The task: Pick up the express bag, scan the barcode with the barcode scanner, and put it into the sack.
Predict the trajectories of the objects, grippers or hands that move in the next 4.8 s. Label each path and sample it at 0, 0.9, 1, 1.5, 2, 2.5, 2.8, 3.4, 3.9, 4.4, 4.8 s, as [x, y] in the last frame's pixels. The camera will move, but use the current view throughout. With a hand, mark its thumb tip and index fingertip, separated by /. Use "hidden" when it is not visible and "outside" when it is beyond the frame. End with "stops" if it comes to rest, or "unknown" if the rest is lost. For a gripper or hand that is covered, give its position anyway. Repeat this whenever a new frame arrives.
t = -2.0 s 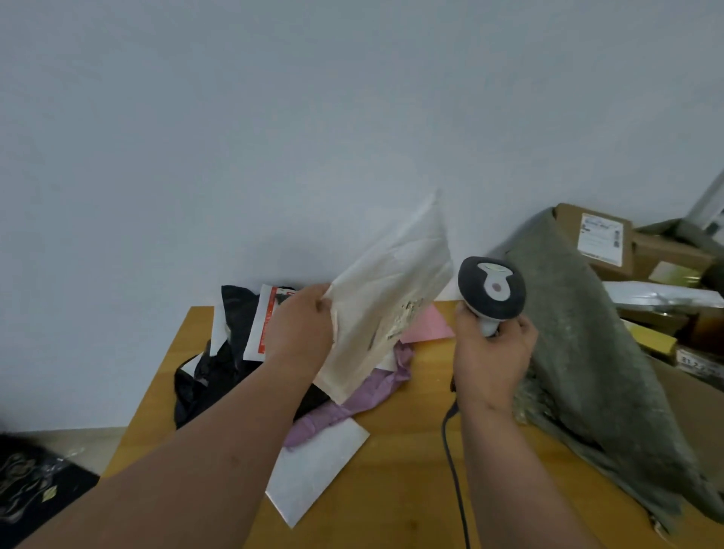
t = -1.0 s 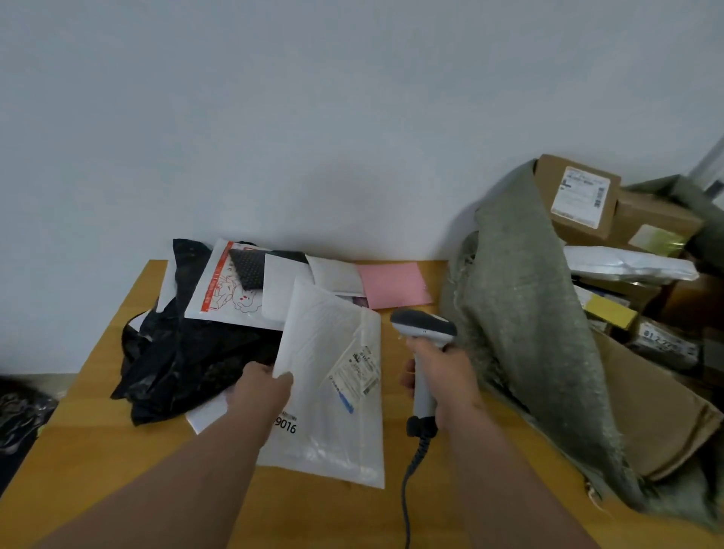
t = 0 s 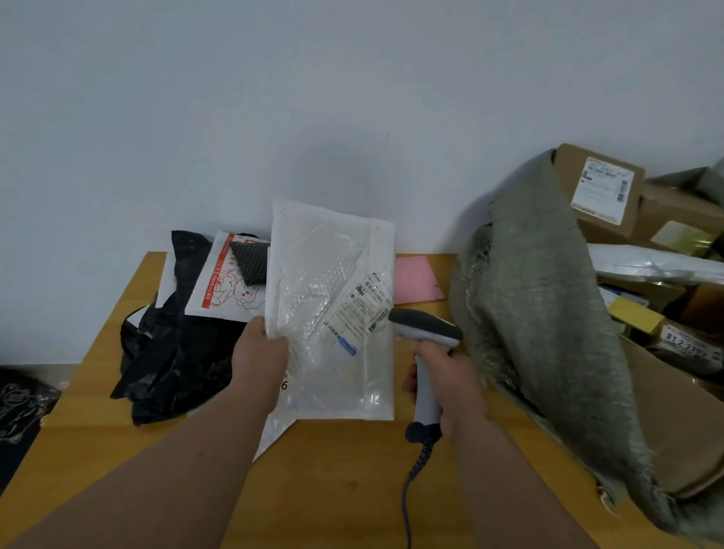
handheld barcode scanner: [427, 337] [448, 315] [448, 313] [502, 279] outside outside outside outside [691, 267] [450, 309] [385, 289]
large white bubble mailer: [333, 315] [327, 301] [326, 298] [369, 194] [540, 139] [639, 219] [592, 261] [578, 260] [642, 291] stops
left hand: [281, 338]/[285, 325] [285, 333]/[283, 321] [286, 330]/[283, 318] [328, 248]/[335, 231] [454, 180]/[514, 131] [644, 230]/[709, 211] [661, 262]/[707, 263] [677, 314]/[709, 279] [526, 271]/[508, 229] [335, 319]/[327, 293] [289, 317]/[281, 301]
right hand: [412, 351]/[410, 367] [426, 321]/[421, 335] [427, 319]/[423, 334] [480, 285]/[476, 294] outside/[718, 262] outside outside outside [665, 274]/[642, 295] [425, 315]/[427, 335] [369, 301]/[370, 320]

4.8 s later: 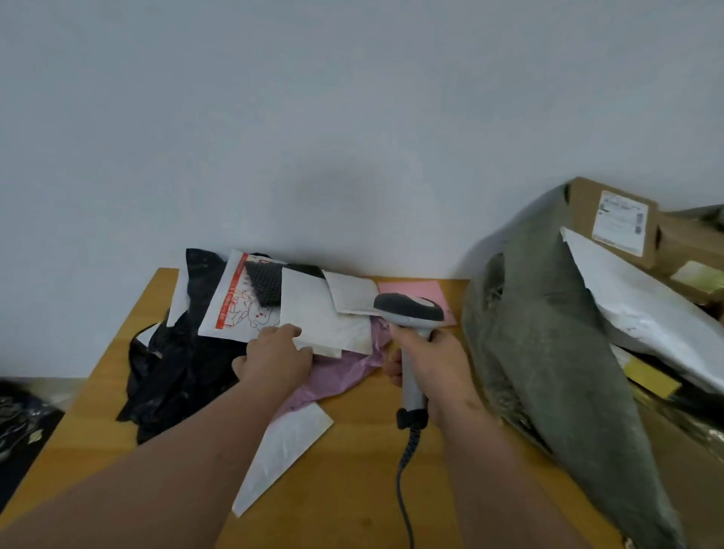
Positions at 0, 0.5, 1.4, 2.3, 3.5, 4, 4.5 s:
handheld barcode scanner: [409, 319] [380, 314] [385, 327] [456, 356] [469, 353] [651, 340] outside
cream-white flat mailer: [317, 314] [318, 309] [309, 329] [343, 337] [360, 322] [531, 170] outside
left hand: [306, 343]/[297, 325] [292, 332]/[289, 311] [260, 293]/[262, 307] [285, 348]/[295, 335] [306, 324]/[317, 316] [428, 241]/[448, 205] outside
right hand: [392, 331]/[394, 352] [366, 325]/[368, 338] [361, 340]/[360, 359] [432, 363]/[421, 380] [441, 360]/[433, 383] [613, 348]/[591, 351] outside

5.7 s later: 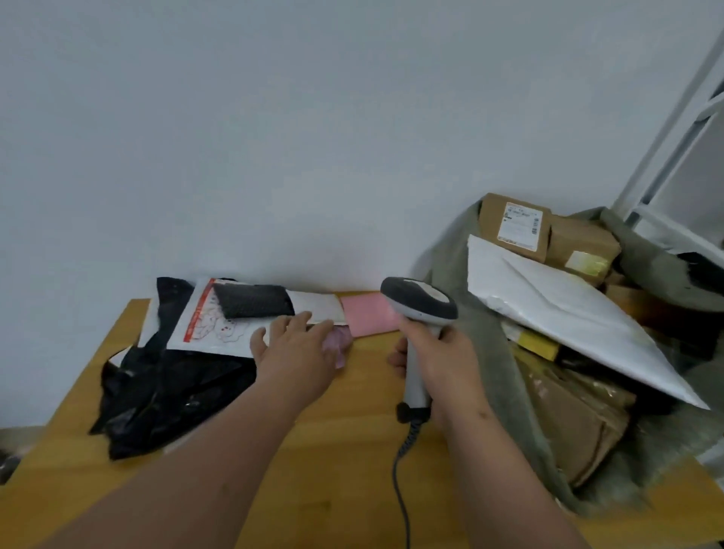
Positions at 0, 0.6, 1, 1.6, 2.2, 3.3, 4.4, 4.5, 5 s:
handheld barcode scanner: [419, 309] [317, 322] [316, 307] [309, 308] [306, 303] [317, 338] [412, 333] [409, 327] [444, 312]
black bubble mailer: [253, 300] [253, 300] [253, 300] [256, 298] [275, 293] [264, 321] [333, 321] [330, 319] [366, 280]
left hand: [332, 337]/[334, 312] [240, 365]/[234, 345] [247, 332]/[238, 311] [240, 317]/[248, 298] [238, 295]/[245, 290] [199, 354]/[209, 339] [285, 365]/[293, 352] [280, 362]/[287, 349] [305, 304]/[319, 293]
right hand: [401, 319]/[399, 335] [302, 336]/[303, 348] [303, 319]/[307, 325] [299, 320]/[302, 324] [295, 313]/[298, 316] [297, 354]/[300, 364] [397, 351]/[396, 364] [392, 346]/[391, 363] [423, 324]/[418, 332]

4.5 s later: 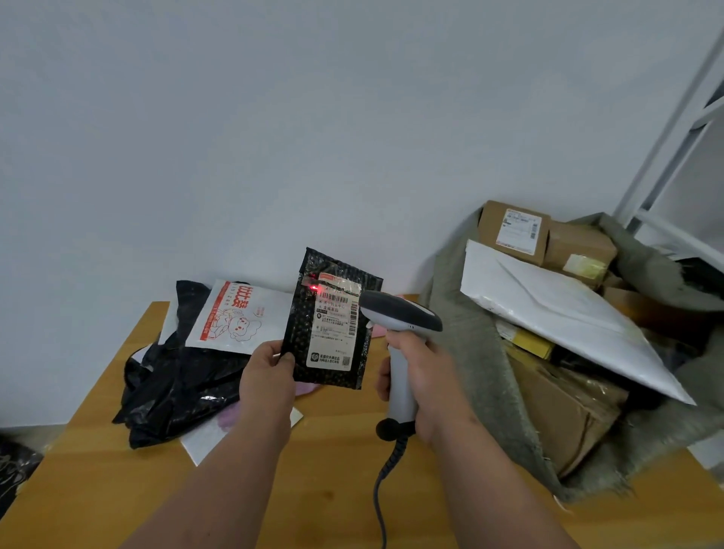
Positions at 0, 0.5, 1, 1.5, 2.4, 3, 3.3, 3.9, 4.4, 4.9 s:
handheld barcode scanner: [399, 320] [430, 305] [620, 274] [640, 287] [400, 289] [336, 316] [325, 309] [298, 316] [290, 320] [302, 289]
black bubble mailer: [333, 319] [365, 283] [506, 219] [529, 284] [561, 289] stops
white mailer with red cartoon print: [243, 318] [243, 318] [243, 318] [243, 318] [243, 318] [243, 318] [243, 318] [243, 318] [246, 312] [255, 295]
left hand: [284, 354]/[290, 342] [306, 300]/[319, 291] [467, 244]/[473, 227] [533, 295]/[552, 275] [336, 316]/[335, 290] [270, 362]/[266, 344] [264, 352]/[255, 328] [233, 350]/[247, 319] [236, 338]/[245, 322] [230, 291]/[236, 292]
right hand: [384, 337]/[383, 352] [411, 316]/[407, 324] [590, 278]/[592, 285] [616, 291]/[615, 298] [381, 296]/[385, 307] [323, 329]/[325, 336] [314, 320]/[318, 326] [287, 328]/[290, 330] [280, 331]/[282, 336] [287, 297]/[293, 302]

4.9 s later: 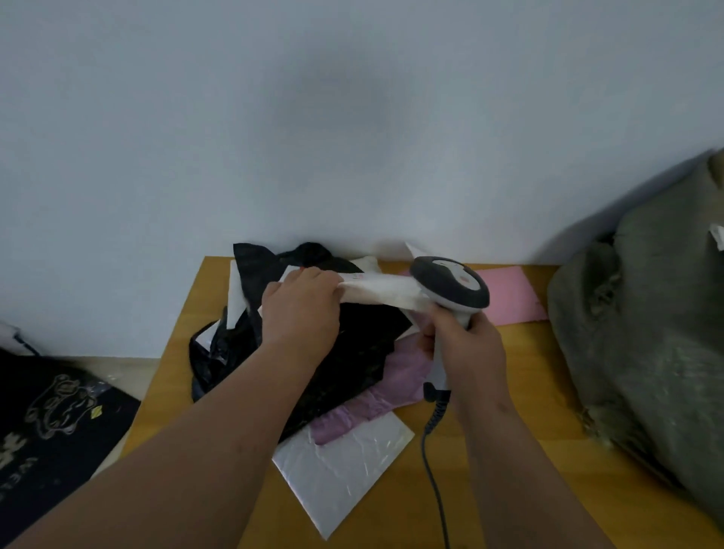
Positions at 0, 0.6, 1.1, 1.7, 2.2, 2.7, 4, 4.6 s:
handheld barcode scanner: [450, 292] [613, 331] [606, 394] [556, 415] [531, 421] [519, 412] outside outside
white mailer with red cartoon print: [368, 289] [421, 358] [430, 410] [387, 422] [372, 421] [368, 413] [609, 249] outside
left hand: [334, 281]/[337, 279] [377, 332]/[376, 290] [376, 390]/[391, 366] [332, 417]/[358, 398] [312, 413]/[339, 403] [311, 398]/[337, 395] [513, 273]/[523, 252] outside
right hand: [428, 305]/[431, 309] [574, 345]/[580, 358] [574, 405]/[568, 434] [529, 423]/[520, 445] [501, 427]/[493, 449] [488, 418]/[479, 439] outside outside

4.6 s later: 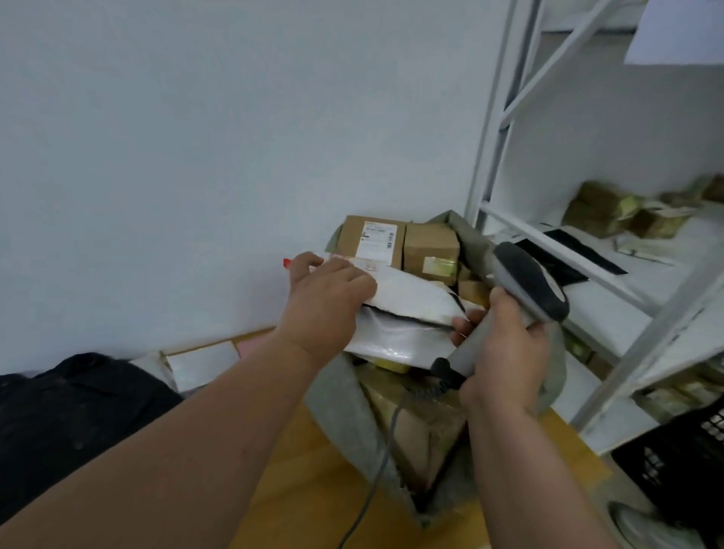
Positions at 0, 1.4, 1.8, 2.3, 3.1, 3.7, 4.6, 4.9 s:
handheld barcode scanner: [524, 291] [199, 388] [139, 456] [155, 470] [162, 455] [170, 434] [108, 466] [104, 474]
white mailer with red cartoon print: [390, 292] [365, 305] stops
left hand: [335, 309]/[361, 304] [118, 450]/[140, 420] outside/[50, 537] outside/[93, 542] [74, 535]/[88, 494] [65, 500]/[68, 493] [12, 490]/[21, 484] [4, 495]/[18, 483]
right hand: [494, 287]/[493, 292] [182, 400]/[180, 425] [118, 478]/[124, 495] [139, 488]/[144, 499] [142, 472]/[151, 479] [150, 452]/[154, 471] [90, 491]/[96, 500] [84, 501]/[91, 510]

